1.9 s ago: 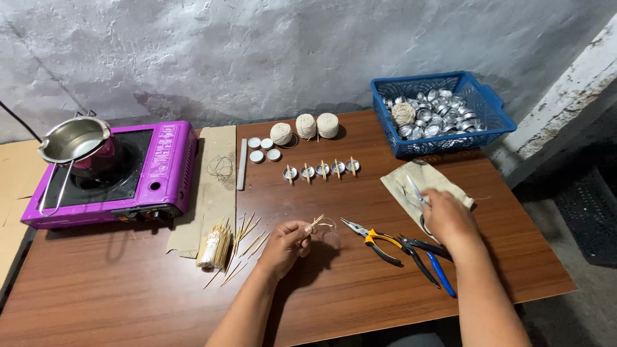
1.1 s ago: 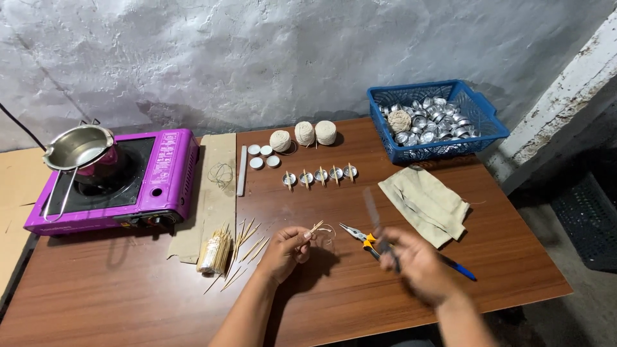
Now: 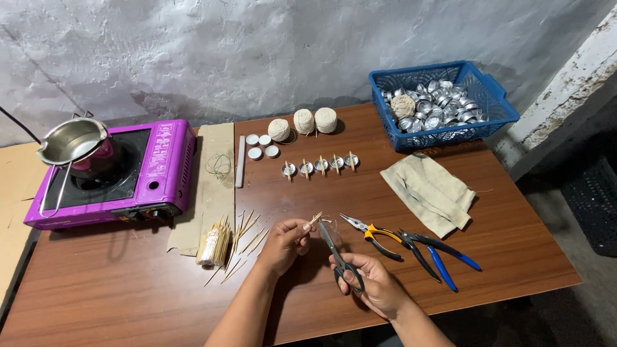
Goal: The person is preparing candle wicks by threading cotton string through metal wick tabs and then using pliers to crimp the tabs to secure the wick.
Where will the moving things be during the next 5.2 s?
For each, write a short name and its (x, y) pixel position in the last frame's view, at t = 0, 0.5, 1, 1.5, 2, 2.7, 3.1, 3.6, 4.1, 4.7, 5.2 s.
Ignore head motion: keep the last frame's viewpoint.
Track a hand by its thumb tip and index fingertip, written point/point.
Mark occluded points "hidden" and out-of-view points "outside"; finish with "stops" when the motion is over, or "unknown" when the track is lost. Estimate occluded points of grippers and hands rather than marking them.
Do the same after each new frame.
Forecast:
black-handled scissors: (338, 259) (338, 258) (374, 234) (417, 197) stops
left hand: (309, 227)/(313, 231) (311, 228)/(314, 232) (303, 219)/(307, 216) (305, 218)/(310, 213) (311, 225)/(316, 221) (312, 231)/(320, 227) (314, 233)/(321, 228) (316, 234)/(322, 227) (313, 236)/(321, 224) (324, 230)/(323, 223) (315, 220)/(318, 225)
right hand: (343, 274)/(330, 262) (342, 277)/(330, 262) (374, 265)/(369, 237) (426, 212)/(423, 203) (328, 226)/(322, 212) (330, 226)/(328, 221) (332, 226)/(329, 225) (330, 226)/(326, 219) (329, 227)/(328, 216) (335, 215)/(334, 221) (342, 192)/(338, 191)

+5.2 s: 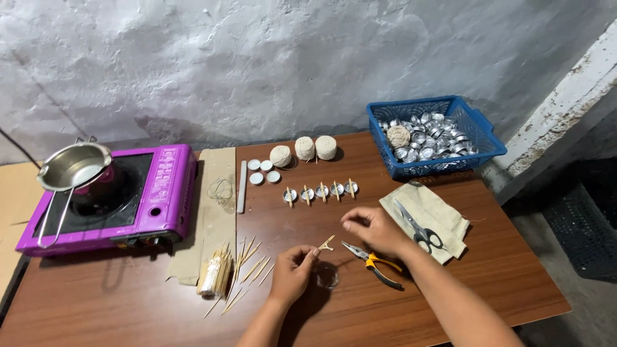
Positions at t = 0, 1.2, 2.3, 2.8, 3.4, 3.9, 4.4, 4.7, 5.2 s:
right hand: (345, 225)/(340, 223) (334, 248)/(333, 246) (332, 251)/(331, 250) (338, 241)/(334, 236) (333, 243)/(329, 240) (333, 246)/(331, 247) (412, 137)/(408, 134) (397, 152)/(408, 156) (416, 131)/(410, 126)

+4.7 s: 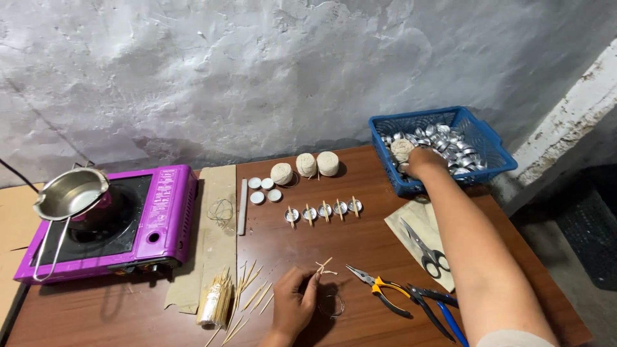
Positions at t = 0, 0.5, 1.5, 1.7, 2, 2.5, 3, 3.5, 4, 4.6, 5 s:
toothpick pair with wick: (323, 266) (322, 267) (322, 270) (321, 271) (323, 271) (323, 269) (305, 260) (302, 260) (371, 201) stops
aluminum tealight cup: hidden (412, 145) (380, 177) (369, 207) stops
left hand: (319, 276)/(319, 277) (319, 276)/(319, 278) (319, 276)/(319, 277) (318, 276)/(318, 277) (318, 277)/(319, 277) (319, 277)/(319, 277) (309, 270)/(310, 267) (306, 269)/(306, 267) (317, 273)/(314, 264) (321, 276)/(319, 268) (323, 278)/(321, 269)
right hand: (401, 167)/(413, 171) (421, 146)/(414, 141) (383, 176)/(380, 173) (374, 202)/(369, 202) (375, 198)/(371, 200) (369, 211)/(368, 191) (361, 214)/(357, 194) (307, 273)/(304, 275) (373, 214)/(372, 222) (372, 212)/(373, 222) (372, 209)/(374, 219)

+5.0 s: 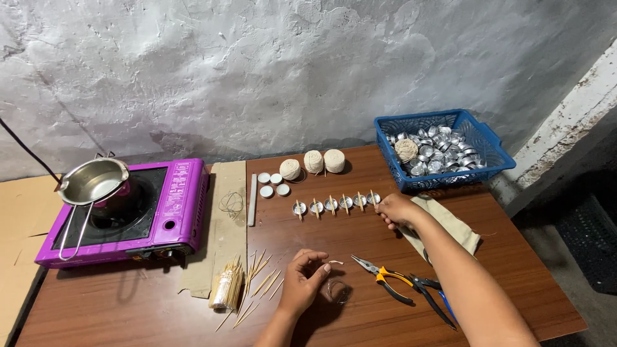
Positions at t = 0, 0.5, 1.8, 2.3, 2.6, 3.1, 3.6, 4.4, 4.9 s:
toothpick pair: (267, 282) (267, 282) (267, 282) (274, 280) (278, 279) (281, 278) (282, 279) (288, 272) (300, 255)
left hand: (330, 266)/(328, 258) (329, 266)/(328, 260) (321, 270)/(320, 266) (284, 277)/(280, 271) (263, 290)/(267, 293) (262, 289)/(267, 287) (264, 290)/(268, 290) (281, 280)/(278, 285) (302, 258)/(303, 249)
right hand: (376, 205)/(378, 215) (378, 204)/(377, 215) (348, 256)/(349, 260) (347, 261)/(347, 262) (347, 261)/(347, 265) (344, 256)/(346, 259) stops

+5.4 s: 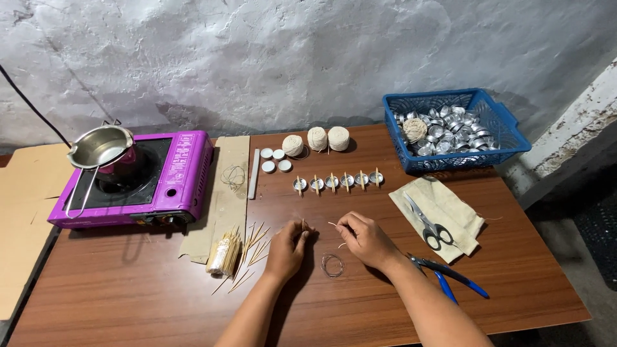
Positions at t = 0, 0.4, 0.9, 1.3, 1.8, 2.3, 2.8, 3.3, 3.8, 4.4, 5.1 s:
short cotton wick piece: (334, 224) (333, 224) (333, 224) (333, 224) (333, 224) (333, 224) (329, 227) (326, 231) (323, 236) stops
toothpick pair: (304, 227) (314, 231) (295, 229) (294, 230) (303, 227) (309, 236) (317, 240) stops
left hand: (308, 234)/(309, 232) (310, 238)/(314, 239) (294, 235)/(303, 232) (293, 237)/(302, 236) (305, 235)/(310, 226) (311, 241)/(312, 237) (321, 247)/(323, 241) (321, 246)/(319, 238) (318, 247)/(317, 245) stops
right hand: (339, 227)/(339, 229) (338, 228)/(338, 230) (338, 229)/(338, 230) (339, 227)/(338, 230) (338, 228)/(338, 230) (338, 228)/(339, 231) (333, 229)/(332, 230) (330, 234)/(331, 236) (327, 238)/(329, 241) (327, 240)/(326, 239) (323, 239)/(316, 233)

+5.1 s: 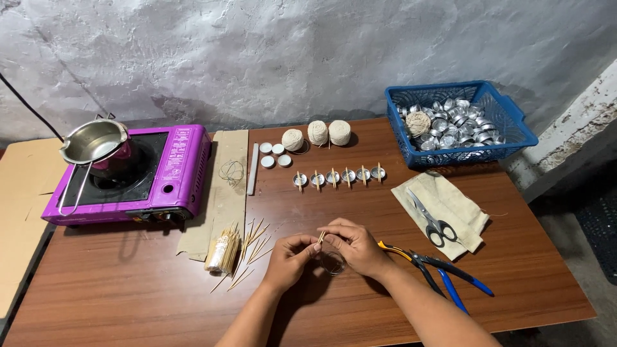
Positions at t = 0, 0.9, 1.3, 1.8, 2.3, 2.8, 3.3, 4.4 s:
right hand: (325, 238)/(317, 231) (331, 231)/(321, 224) (324, 235)/(323, 234) (327, 235)/(327, 239) (329, 241)/(330, 244) (326, 234)/(321, 233) (322, 235)/(319, 238) (324, 236)/(321, 240)

